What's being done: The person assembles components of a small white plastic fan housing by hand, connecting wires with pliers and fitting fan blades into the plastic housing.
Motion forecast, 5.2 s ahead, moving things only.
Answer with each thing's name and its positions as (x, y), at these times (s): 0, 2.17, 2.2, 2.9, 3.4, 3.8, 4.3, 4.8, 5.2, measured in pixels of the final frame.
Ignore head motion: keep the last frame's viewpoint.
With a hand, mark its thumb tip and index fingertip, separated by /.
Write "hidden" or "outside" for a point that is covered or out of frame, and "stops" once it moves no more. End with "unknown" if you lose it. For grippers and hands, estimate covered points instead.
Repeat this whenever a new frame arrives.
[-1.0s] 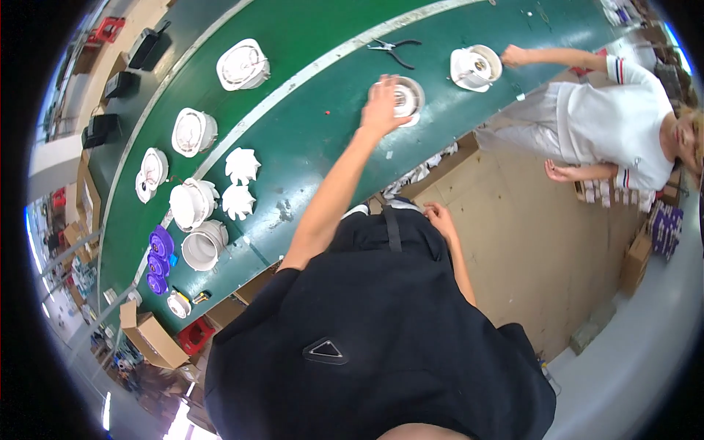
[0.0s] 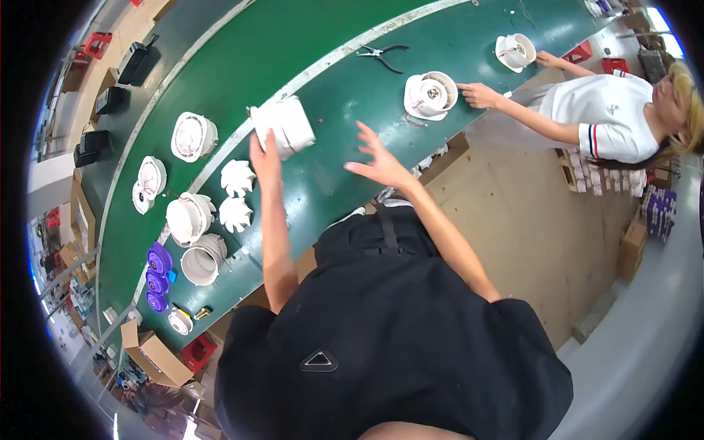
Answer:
white fan motor base: (282, 126) (347, 195) (347, 197) (319, 175) (306, 187) (306, 203) (304, 207) (304, 214) (305, 218)
white housing ring with red wire: hidden (362, 140) (363, 137) (358, 163) (358, 202) (365, 215) (369, 224) (379, 231) (380, 232)
left hand: (265, 129)/(266, 126) (302, 182)/(320, 173) (302, 183)/(320, 174) (294, 165)/(306, 153) (289, 197)/(299, 169) (291, 212)/(302, 180) (289, 219)/(301, 178) (288, 227)/(290, 184) (289, 233)/(284, 195)
right hand: (350, 168)/(361, 128) (384, 143)/(361, 153) (382, 142)/(358, 149) (387, 193)/(393, 163) (360, 248)/(390, 175) (361, 253)/(394, 186) (363, 263)/(392, 218) (371, 271)/(405, 228) (370, 273)/(398, 238)

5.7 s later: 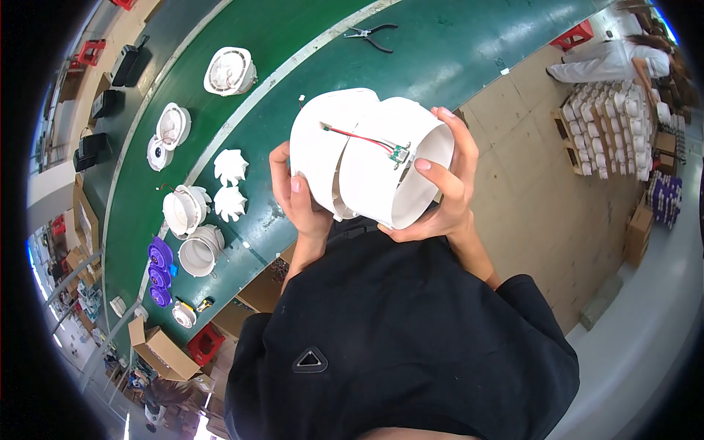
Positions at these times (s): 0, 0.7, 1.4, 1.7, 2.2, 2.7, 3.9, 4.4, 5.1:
white fan motor base: (318, 143) (308, 149) (309, 147) (309, 149) (334, 133) (328, 140) (456, 40) (452, 53) (452, 53)
white housing ring with red wire: (396, 162) (382, 165) (380, 169) (384, 170) (362, 133) (338, 139) (473, 38) (463, 41) (463, 41)
white fan motor base: (229, 71) (229, 71) (229, 71) (229, 71) (229, 71) (229, 71) (223, 56) (262, 185) (315, 195)
white housing ring with red wire: hidden hidden hidden hidden hidden hidden (261, 56) (307, 115) (327, 115)
white fan blade: hidden hidden hidden hidden hidden hidden hidden (293, 151) (338, 164)
left hand: (294, 176)/(296, 139) (288, 176)/(295, 139) (290, 169)/(299, 134) (287, 173)/(295, 136) (312, 133)/(322, 122) (311, 143)/(315, 138) (251, 63)/(240, 56) (263, 170)/(266, 157) (294, 167)/(300, 157)
right hand: (383, 218)/(420, 164) (374, 221)/(387, 173) (374, 222)/(392, 160) (370, 223)/(386, 168) (346, 163)/(349, 122) (329, 161)/(322, 133) (437, 52)/(459, 29) (292, 167)/(297, 126) (338, 142)/(344, 139)

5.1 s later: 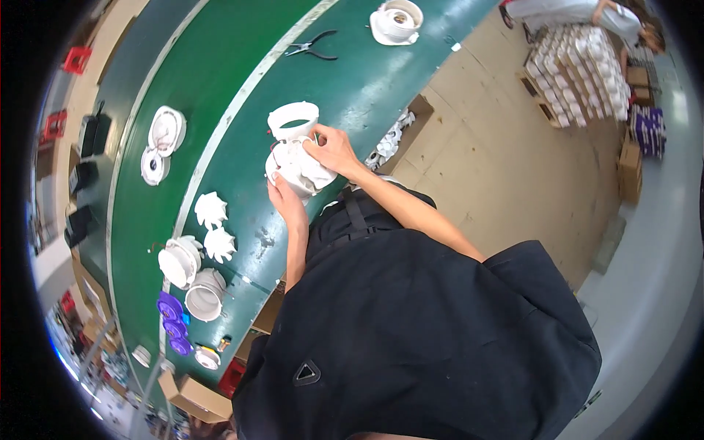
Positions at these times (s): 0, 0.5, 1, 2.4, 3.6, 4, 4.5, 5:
white fan motor base: (289, 169) (287, 171) (278, 180) (250, 221) (259, 288) (220, 236) (224, 241) (257, 199)
white housing ring with red wire: (294, 120) (287, 122) (286, 125) (260, 161) hidden (252, 155) (269, 177) (327, 123)
white fan blade: (316, 162) (317, 166) (310, 168) (330, 175) (406, 160) (387, 170) hidden hidden
left hand: (275, 174)/(279, 165) (271, 175)/(274, 163) (267, 176)/(274, 167) (272, 189)/(256, 176) (248, 310)/(259, 282) (178, 246)/(181, 191) (208, 227)/(220, 173) (273, 185)/(270, 165)
right hand: (310, 141)/(316, 138) (301, 181)/(296, 133) (295, 186)/(293, 142) (318, 195)/(311, 155) (453, 146)/(367, 131) (395, 163)/(377, 152) (366, 140)/(360, 136) (337, 132)/(337, 129)

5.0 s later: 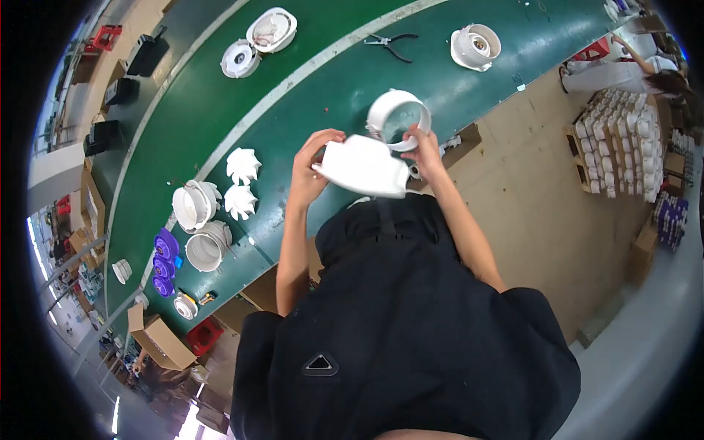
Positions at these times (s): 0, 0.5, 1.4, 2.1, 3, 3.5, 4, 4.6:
white fan motor base: (361, 167) (349, 175) (355, 175) (347, 148) (406, 153) (386, 148) (365, 165) (371, 154)
white housing ring with red wire: (398, 119) (359, 137) (323, 173) (318, 143) (326, 162) (353, 157) (355, 179) (270, 189)
left hand: (337, 158)/(340, 138) (318, 188)/(328, 174) (342, 194)/(330, 190) (339, 155)/(321, 143) (343, 202)/(321, 179) (357, 212)/(352, 195) (352, 227)/(368, 147) (231, 195)/(247, 190)
right hand: (406, 130)/(404, 127) (381, 143)/(382, 120) (374, 155)/(375, 156) (364, 147)/(370, 135) (444, 157)/(413, 136) (421, 179)/(396, 138) (395, 200)/(371, 152) (399, 195)/(387, 141)

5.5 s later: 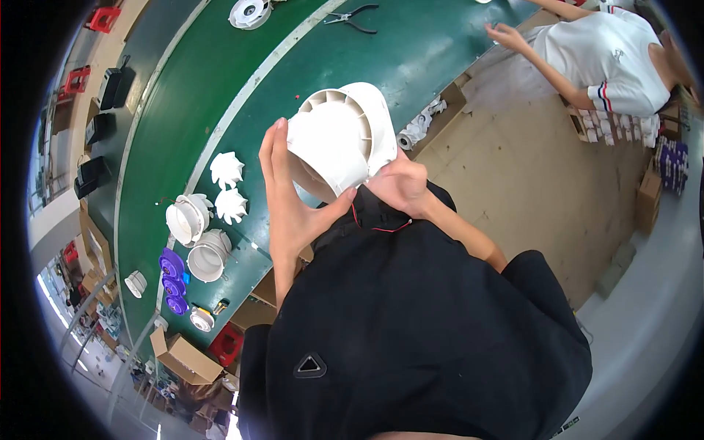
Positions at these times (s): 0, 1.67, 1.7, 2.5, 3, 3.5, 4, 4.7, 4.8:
white fan motor base: (354, 123) (391, 126) (394, 126) (390, 118) (378, 132) (376, 134) (379, 134) (353, 113) (348, 119)
white housing ring with red wire: (326, 151) (339, 163) (336, 164) (346, 168) (328, 161) (326, 166) (326, 166) (329, 125) (329, 124)
left hand: (349, 191)/(283, 120) (353, 218)/(291, 126) (349, 216)/(288, 132) (352, 221)/(311, 147) (349, 221)/(294, 150) (350, 219)/(279, 137) (352, 221)/(277, 137) (351, 146)/(310, 101) (348, 136)/(313, 101)
right hand: (386, 166)/(361, 122) (411, 179)/(413, 113) (411, 176)/(412, 111) (410, 167)/(412, 108) (390, 166)/(390, 113) (392, 160)/(386, 110) (395, 159)/(389, 111) (371, 111)/(361, 96) (364, 108)/(353, 100)

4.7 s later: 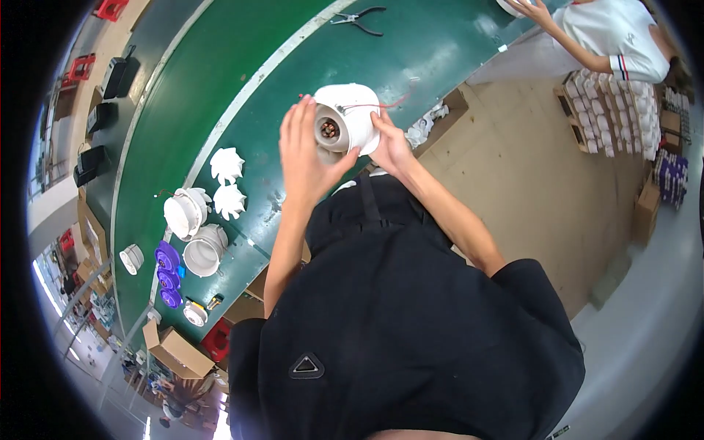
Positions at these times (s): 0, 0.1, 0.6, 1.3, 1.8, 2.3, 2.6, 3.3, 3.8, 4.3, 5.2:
white fan motor base: (356, 117) (351, 121) (348, 117) (425, 38) stops
white housing ring with red wire: (332, 128) (332, 125) (343, 122) (435, 28) stops
white housing ring with red wire: (180, 214) (180, 214) (180, 214) (180, 214) (169, 221) (295, 124) (299, 110) (299, 110) (299, 110) (299, 110) (311, 109)
white fan motor base: (191, 210) (191, 210) (191, 210) (191, 210) (191, 210) (191, 210) (188, 207) (298, 153) (322, 171) (283, 178) (266, 200)
white fan blade: hidden hidden hidden hidden hidden hidden hidden (326, 140) (347, 152) (425, 137) hidden
left hand: (353, 150)/(314, 103) (350, 138)/(317, 102) (364, 133)/(343, 100) (396, 72)/(394, 63) (180, 220)/(175, 223) (276, 137)/(264, 134) (205, 201)/(186, 206) (320, 176)/(289, 161) (315, 175)/(305, 145) (274, 186)/(263, 159) (235, 216)/(262, 162)
right hand: (375, 115)/(364, 99) (367, 111)/(356, 102) (400, 111)/(398, 100) (414, 160)/(408, 156) (371, 142)/(366, 142) (346, 127)/(344, 111) (379, 137)/(373, 130) (316, 143)/(316, 117) (347, 146)/(341, 119) (450, 123)/(464, 128) (315, 126)/(312, 119)

